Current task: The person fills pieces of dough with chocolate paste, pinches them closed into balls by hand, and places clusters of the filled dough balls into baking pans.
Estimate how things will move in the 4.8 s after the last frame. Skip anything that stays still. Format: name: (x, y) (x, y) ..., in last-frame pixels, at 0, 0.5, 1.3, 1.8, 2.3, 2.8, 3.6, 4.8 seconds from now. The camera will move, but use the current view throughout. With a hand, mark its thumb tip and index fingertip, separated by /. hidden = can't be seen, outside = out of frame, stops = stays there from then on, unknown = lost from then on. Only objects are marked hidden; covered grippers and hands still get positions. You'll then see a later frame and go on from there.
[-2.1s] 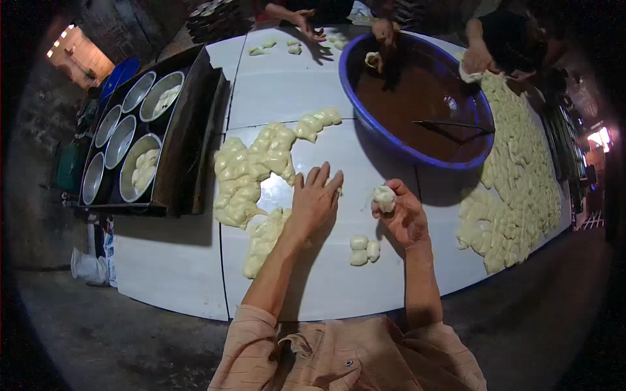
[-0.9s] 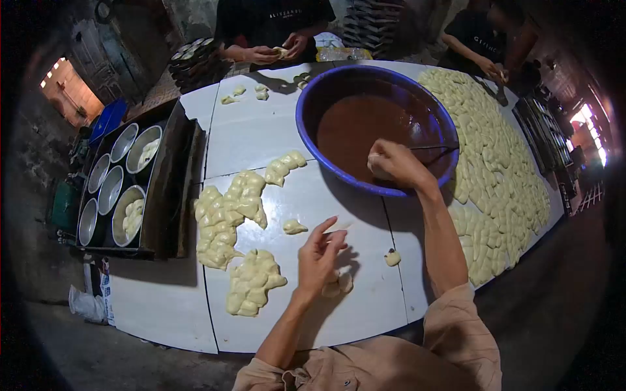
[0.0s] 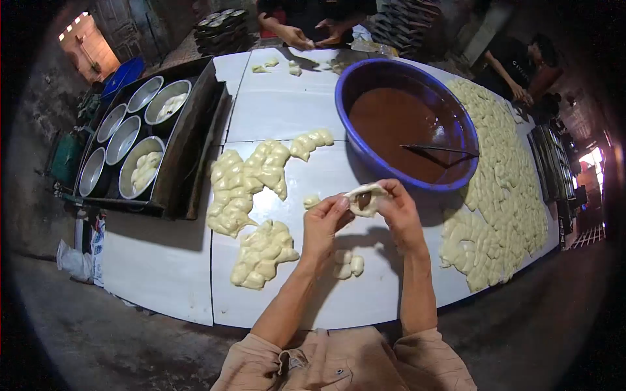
small pale dough piece: (365, 199) (339, 218) (333, 241) (324, 272) (328, 269) stops
small pale dough piece: (312, 201) (312, 201) (312, 201) (312, 201) (314, 205) (343, 225) (394, 168) (345, 213)
left hand: (344, 198)/(348, 196) (333, 202)/(333, 199) (330, 230)/(333, 228) (315, 270)/(310, 257) (310, 242)/(295, 224) (332, 219)/(309, 188) (356, 223)/(352, 211) (343, 218)/(341, 207)
right hand: (376, 200)/(375, 187) (337, 215)/(335, 211) (332, 237)/(339, 224) (326, 266)/(324, 262) (310, 206)/(309, 198) (341, 222)/(345, 212) (396, 169)/(392, 167) (345, 218)/(345, 215)

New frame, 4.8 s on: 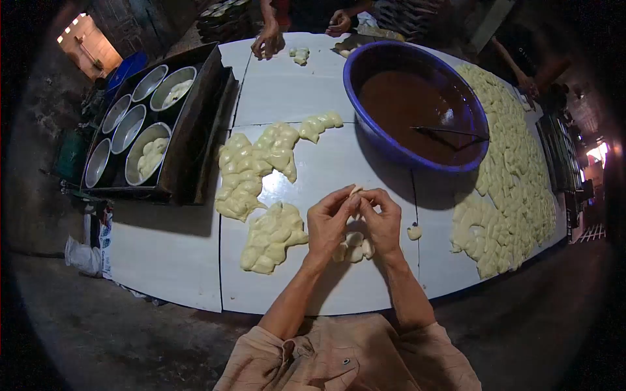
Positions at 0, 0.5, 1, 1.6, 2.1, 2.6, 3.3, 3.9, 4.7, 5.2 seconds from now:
small pale dough piece: (356, 194) (359, 206) (356, 224) (339, 237) hidden hidden hidden (339, 231) stops
small pale dough piece: hidden hidden hidden hidden hidden hidden (292, 230) (297, 232) (298, 243) (309, 242)
left hand: (354, 198)/(352, 187) (356, 208)/(358, 200) (354, 217)/(355, 215) (340, 258)/(332, 237) (266, 225)/(254, 209) (270, 173)/(269, 162) (288, 212)/(290, 204) (269, 205)/(270, 201) (285, 238)/(296, 221) (295, 249)/(302, 217)
right hand: (357, 198)/(356, 195) (358, 217)/(364, 208) (358, 221)/(362, 212) (347, 234)/(344, 228) (283, 211)/(287, 198) (286, 171)/(293, 159) (298, 229)/(312, 227) (298, 231)/(306, 223) (298, 255)/(302, 235) (301, 247)/(306, 236)

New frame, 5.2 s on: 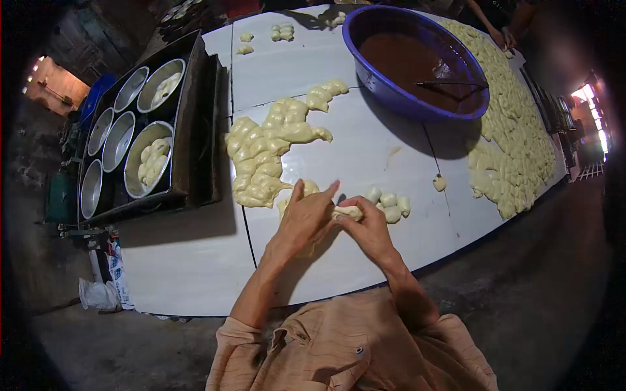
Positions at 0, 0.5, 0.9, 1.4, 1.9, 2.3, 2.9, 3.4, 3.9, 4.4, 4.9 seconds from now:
small pale dough piece: (347, 212) (363, 216) (388, 191) (445, 173) (425, 89) (440, 90) (399, 177) (394, 201) (387, 251) (410, 232) (396, 190)
left hand: (335, 222)/(338, 187) (337, 221)/(342, 211) (393, 210)/(373, 178) (457, 194)/(435, 140) (397, 160)/(387, 143) (408, 153)/(403, 146) (394, 180)/(388, 174) (392, 186)/(389, 183) (389, 249)/(390, 241) (373, 214)/(363, 203) (385, 202)/(371, 186)
right hand: (340, 219)/(342, 207) (360, 223)/(359, 218) (397, 190)/(386, 177) (444, 169)/(440, 160) (426, 89)/(427, 93) (437, 73)/(433, 81) (400, 192)/(403, 171) (401, 213)/(396, 194) (388, 241)/(394, 240) (411, 239)/(418, 220) (399, 188)/(396, 187)

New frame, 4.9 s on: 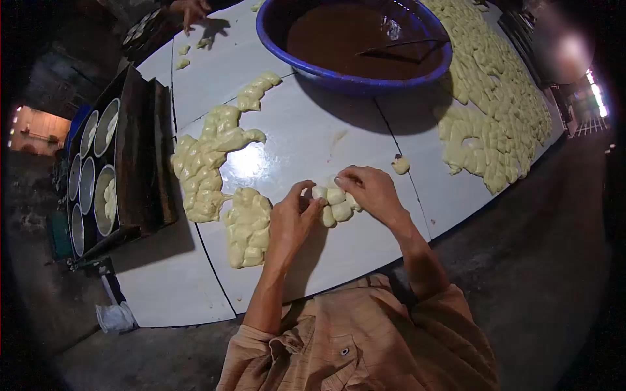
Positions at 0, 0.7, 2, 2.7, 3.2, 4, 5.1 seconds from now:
cluster of filled dough balls: (335, 203) (335, 203) (93, 208) (97, 182) (90, 185) stops
left hand: (323, 201)/(309, 185) (331, 233)/(298, 197) (101, 230)/(79, 199) (89, 196)/(91, 192) (94, 196)/(85, 188) (242, 251)/(231, 239) (241, 214)/(229, 199)
right hand: (342, 181)/(343, 178) (359, 199)/(358, 167) (87, 205)/(88, 189) (97, 169)/(98, 164) (103, 141)/(111, 130) (271, 150)/(275, 135) (248, 196)/(246, 188)

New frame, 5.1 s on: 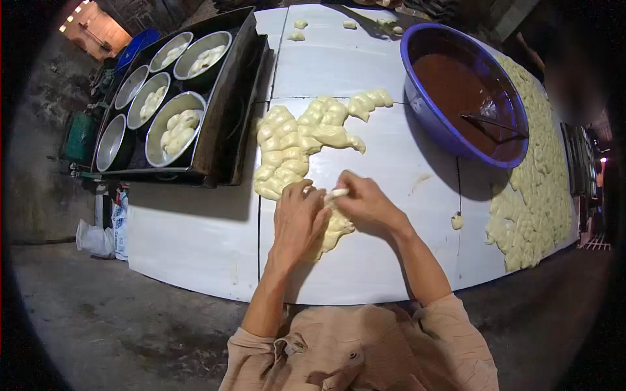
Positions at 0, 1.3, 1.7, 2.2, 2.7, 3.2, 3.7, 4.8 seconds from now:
small pale dough piece: (335, 195) (357, 217) (357, 217) (347, 223) (358, 234) (361, 228) (372, 224) (448, 220)
left hand: (326, 211)/(321, 191) (332, 205)/(331, 198) (332, 216)/(346, 209) (326, 207)/(332, 207) (326, 208)/(338, 188) (347, 234)/(347, 224) (359, 232)/(357, 223) (459, 227)/(443, 186)
right hand: (340, 197)/(339, 188) (360, 226)/(358, 220) (352, 219)/(359, 218) (344, 227)/(345, 222) (364, 231)/(360, 225) (357, 229)/(355, 226) (363, 229)/(363, 225) (442, 226)/(445, 211)

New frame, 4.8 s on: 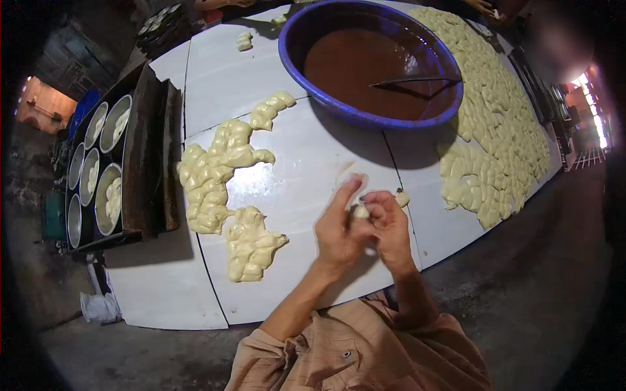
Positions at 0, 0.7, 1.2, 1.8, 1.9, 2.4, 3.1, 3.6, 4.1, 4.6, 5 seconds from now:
small pale dough piece: (361, 211) (380, 96) (372, 100) (340, 190) (329, 200) (301, 204) (302, 219) (299, 232) (311, 239) (320, 245) (324, 259)
left hand: (371, 217)/(343, 175) (330, 213)/(315, 188) (339, 213)/(334, 196) (319, 202)/(334, 192) (308, 208)/(317, 199) (292, 216)/(289, 199) (289, 213)/(294, 207) (293, 215)/(296, 211) (308, 234)/(312, 226) (319, 242)/(318, 238) (294, 269)/(289, 257)
right hand: (356, 219)/(359, 200) (377, 97)/(381, 95) (362, 91)/(361, 98) (358, 168)/(349, 163) (349, 190)/(336, 176) (300, 228)/(304, 187) (306, 217)/(308, 209) (302, 231)/(304, 223) (314, 227)/(323, 215) (318, 221)/(322, 222) (330, 260)/(330, 246)

